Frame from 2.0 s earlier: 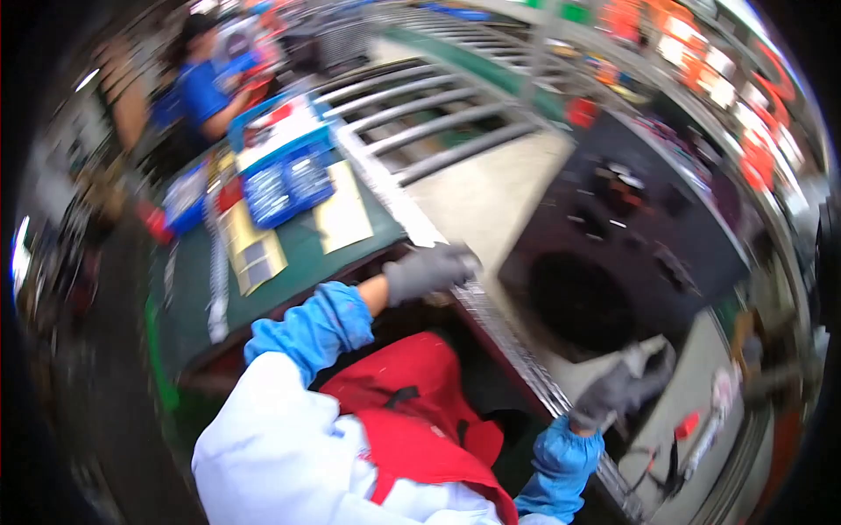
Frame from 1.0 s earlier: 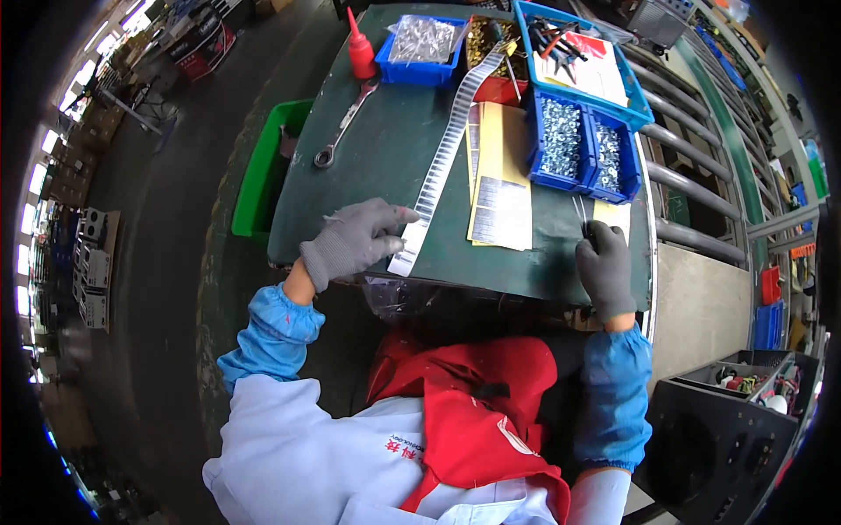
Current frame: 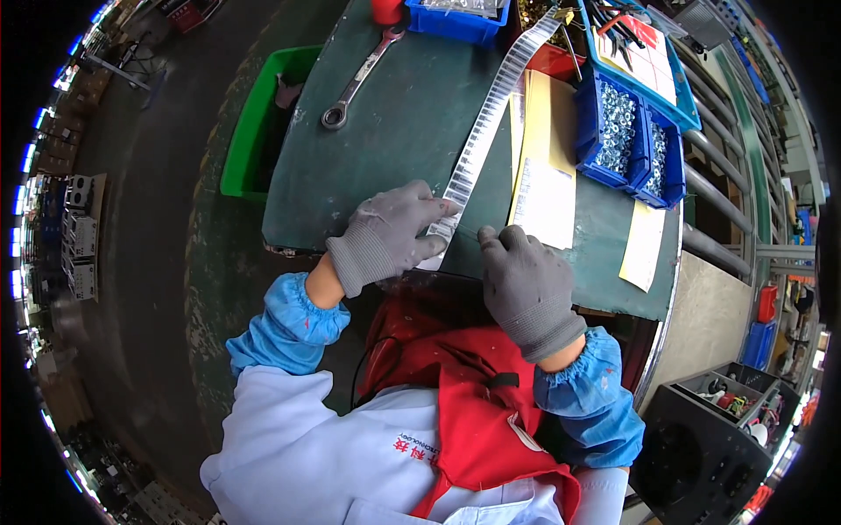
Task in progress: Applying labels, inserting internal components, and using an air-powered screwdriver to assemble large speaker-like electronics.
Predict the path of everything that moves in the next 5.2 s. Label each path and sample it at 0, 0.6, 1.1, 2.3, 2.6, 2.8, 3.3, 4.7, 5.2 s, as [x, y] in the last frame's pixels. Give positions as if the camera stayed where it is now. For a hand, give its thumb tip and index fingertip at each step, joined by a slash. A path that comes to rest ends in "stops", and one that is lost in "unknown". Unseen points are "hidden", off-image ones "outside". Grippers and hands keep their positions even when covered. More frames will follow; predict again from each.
metal tweezers: [473, 234] [471, 233] [471, 235] [472, 235] [467, 235] [482, 225] [595, 398] outside outside
small barcode label: hidden hidden hidden [445, 223] [442, 219] [457, 203] [599, 373] outside outside
left hand: [438, 243]/[448, 209] [427, 221]/[445, 204] [428, 218]/[445, 203] [438, 230]/[441, 206] [433, 233]/[438, 208] [442, 221]/[451, 174] [509, 232]/[513, 183] unknown
right hand: [495, 259]/[491, 237] [495, 256]/[495, 235] [493, 257]/[493, 234] [495, 260]/[491, 240] [485, 250]/[485, 240] [501, 245]/[495, 239] [592, 417]/[593, 400] outside outside

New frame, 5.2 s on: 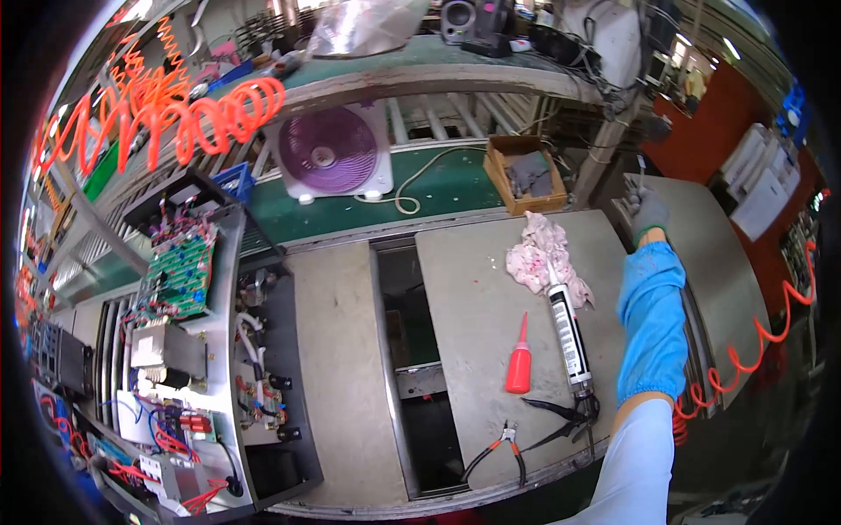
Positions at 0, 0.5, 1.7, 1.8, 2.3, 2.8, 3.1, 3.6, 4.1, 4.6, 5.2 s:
metal tweezers: [641, 180] hidden [209, 483] [206, 482] [207, 479] outside outside outside outside outside outside
small barcode label: [640, 160] hidden [173, 481] [172, 481] [167, 496] hidden hidden hidden hidden hidden hidden
right hand: [640, 186]/[635, 184] [493, 268]/[486, 259] [230, 500]/[212, 488] [227, 499]/[210, 487] [229, 499]/[211, 486] outside outside outside outside outside outside

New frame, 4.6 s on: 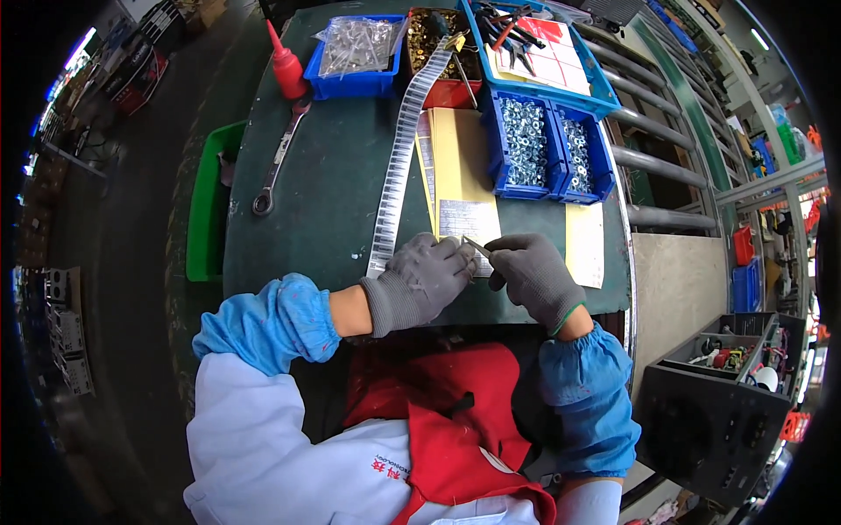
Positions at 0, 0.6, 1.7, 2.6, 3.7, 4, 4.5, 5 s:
metal tweezers: [480, 248] [573, 164] [647, 486] [697, 500] [700, 497] [697, 499] [699, 493] [695, 489]
large silver specification label: [468, 219] [550, 117] [651, 456] [704, 470] [709, 467] [710, 464] [715, 458] [713, 457]
left hand: [451, 284]/[465, 267] [454, 282]/[466, 263] [662, 454]/[652, 449] [710, 461]/[708, 455] [715, 461]/[712, 450] [708, 447]/[716, 429] [630, 462]/[631, 453] [584, 431]/[583, 424]
right hand: [493, 263]/[483, 263] [587, 195]/[569, 200] [635, 488]/[632, 478] [701, 485]/[699, 481] [706, 481]/[703, 479] [704, 483]/[703, 480] [713, 480]/[720, 468] [710, 475]/[714, 462]

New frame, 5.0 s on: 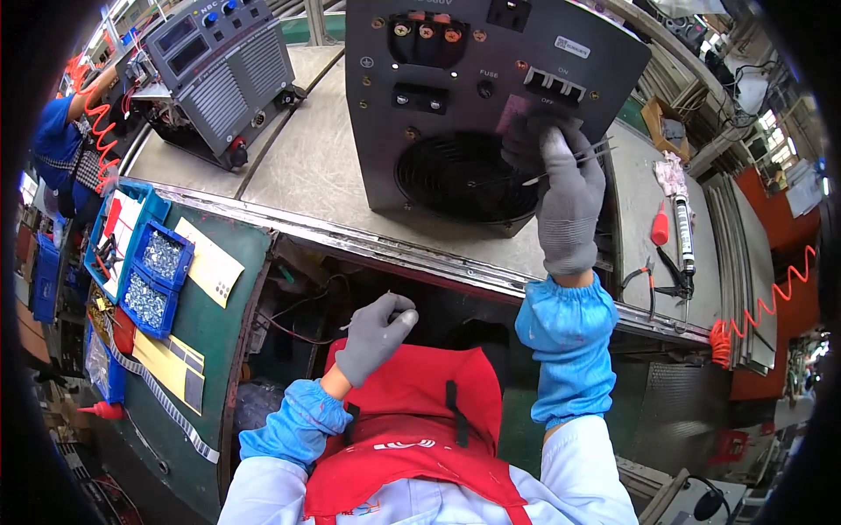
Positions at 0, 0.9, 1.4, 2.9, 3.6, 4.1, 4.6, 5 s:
metal tweezers: [574, 160] [616, 137] hidden hidden hidden hidden hidden hidden
black cable with pink ring terminals: hidden hidden hidden hidden [203, 459] outside [223, 473] [487, 358]
left hand: [409, 315]/[408, 309] [362, 361]/[363, 359] [359, 366]/[360, 341] [247, 491]/[247, 491] [217, 462]/[223, 463] outside [163, 523]/[159, 511] [249, 297]/[292, 265]
right hand: [553, 128]/[536, 116] [591, 124]/[585, 120] [519, 181]/[508, 160] [227, 499]/[211, 489] [245, 497]/[232, 486] [236, 505]/[213, 496] [313, 458]/[318, 450] [531, 378]/[527, 379]

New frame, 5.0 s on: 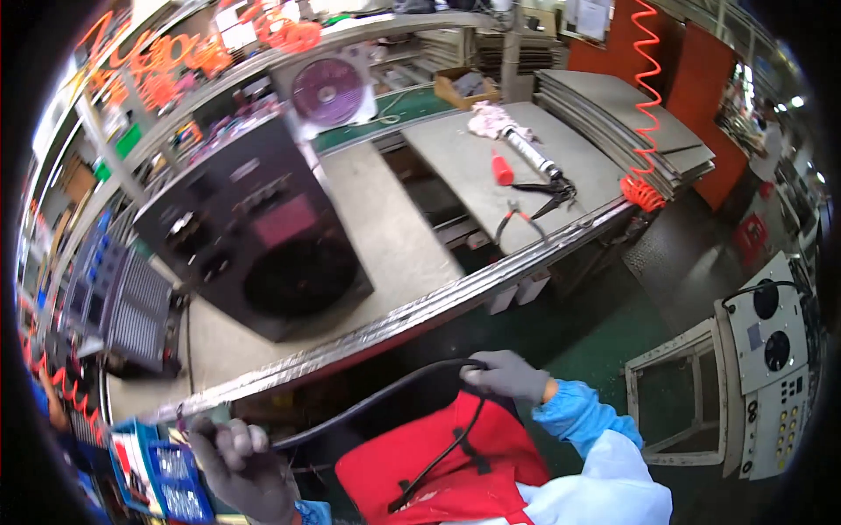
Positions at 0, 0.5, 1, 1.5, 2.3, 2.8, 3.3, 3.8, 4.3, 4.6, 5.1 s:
black cable with pink ring terminals: [381, 394] [294, 252] [288, 265] [281, 279] [382, 334] [368, 438] [350, 452] [282, 437] [227, 400] [222, 383] [212, 389]
pneumatic screwdriver with orange coiled hose: hidden hidden hidden hidden [443, 340] [452, 388] [403, 389] [339, 409] [257, 378] [250, 361] [246, 358]
left hand: [194, 437]/[201, 408] [277, 254]/[298, 259] [256, 289]/[268, 287] [278, 269]/[289, 272] [412, 299]/[432, 326] [393, 404]/[413, 407] [399, 431]/[412, 438] [288, 391]/[327, 366] [219, 351]/[257, 351] [216, 334]/[254, 337] [202, 329]/[236, 316]
right hand: [467, 376]/[469, 378] [605, 190]/[608, 185] [621, 259]/[619, 258] [643, 251]/[646, 251] [458, 340]/[433, 353] [438, 392]/[433, 383] [414, 404]/[379, 380] [332, 446]/[337, 390] [234, 396]/[252, 365] [230, 380]/[250, 354] [278, 302]/[218, 350]

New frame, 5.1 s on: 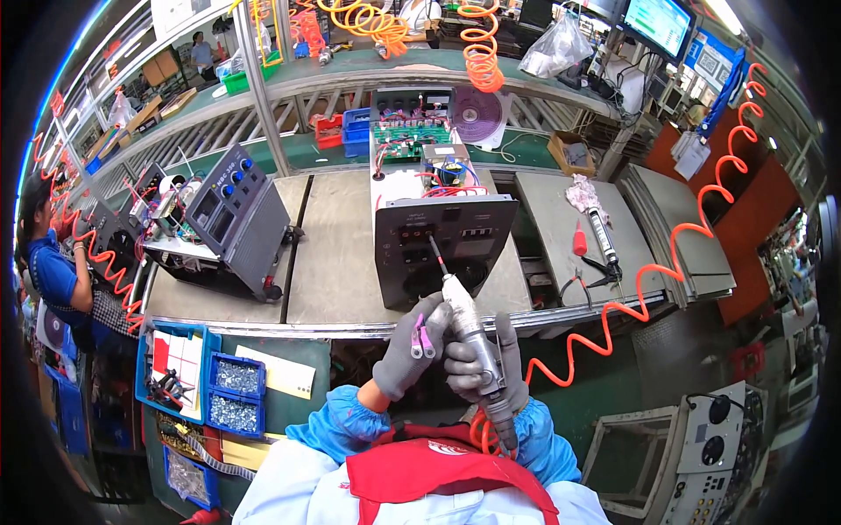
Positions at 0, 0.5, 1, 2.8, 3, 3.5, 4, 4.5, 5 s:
black cable with pink ring terminals: [422, 341] [416, 341] [413, 336] [429, 337] [414, 337] [408, 335] [407, 337] [371, 276] [337, 279]
pneumatic screwdriver with orange coiled hose: [470, 331] [455, 336] [455, 342] [467, 340] [449, 335] [441, 332] [445, 338] [448, 368] [446, 358]
left hand: [445, 307]/[451, 301] [440, 314]/[450, 313] [442, 307]/[449, 312] [452, 312]/[455, 328] [439, 309]/[445, 325] [432, 308]/[436, 319] [435, 307]/[440, 311] [392, 254]/[410, 261] [362, 258]/[375, 271]
right hand: [503, 309]/[458, 323] [455, 327]/[439, 335] [471, 321]/[438, 331] [455, 349]/[451, 324] [443, 347]/[442, 320] [431, 346]/[437, 314] [455, 328]/[430, 343] [447, 376]/[437, 349] [441, 378]/[434, 341]

